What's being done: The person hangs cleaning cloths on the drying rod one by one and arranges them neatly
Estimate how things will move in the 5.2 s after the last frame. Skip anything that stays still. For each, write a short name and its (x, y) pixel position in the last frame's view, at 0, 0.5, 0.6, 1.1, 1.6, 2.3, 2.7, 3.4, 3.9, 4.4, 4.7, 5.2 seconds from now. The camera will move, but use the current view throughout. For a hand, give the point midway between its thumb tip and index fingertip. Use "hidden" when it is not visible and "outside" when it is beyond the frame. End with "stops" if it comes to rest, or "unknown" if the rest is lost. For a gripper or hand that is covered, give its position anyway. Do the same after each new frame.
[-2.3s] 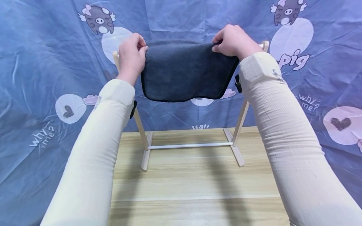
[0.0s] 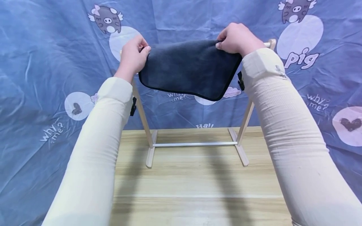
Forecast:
left hand: (150, 45) (154, 49) (154, 49) (154, 46) (152, 44) (148, 40) (153, 42) (152, 45) (157, 46) (157, 38) (155, 32) (154, 31)
right hand: (221, 40) (227, 33) (229, 34) (231, 37) (231, 46) (232, 41) (230, 45) stops

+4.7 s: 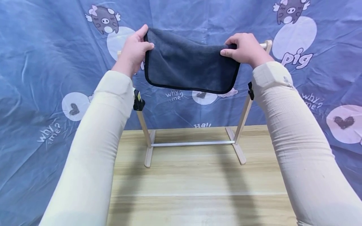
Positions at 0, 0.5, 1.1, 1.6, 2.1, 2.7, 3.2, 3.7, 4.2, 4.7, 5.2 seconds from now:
left hand: (152, 33) (150, 31) (151, 45) (149, 48) (150, 49) (152, 49) (154, 49) (182, 76) (190, 104) (189, 105) unknown
right hand: (227, 47) (227, 46) (228, 42) (230, 45) (231, 46) (232, 45) (234, 44) (208, 78) (207, 105) unknown

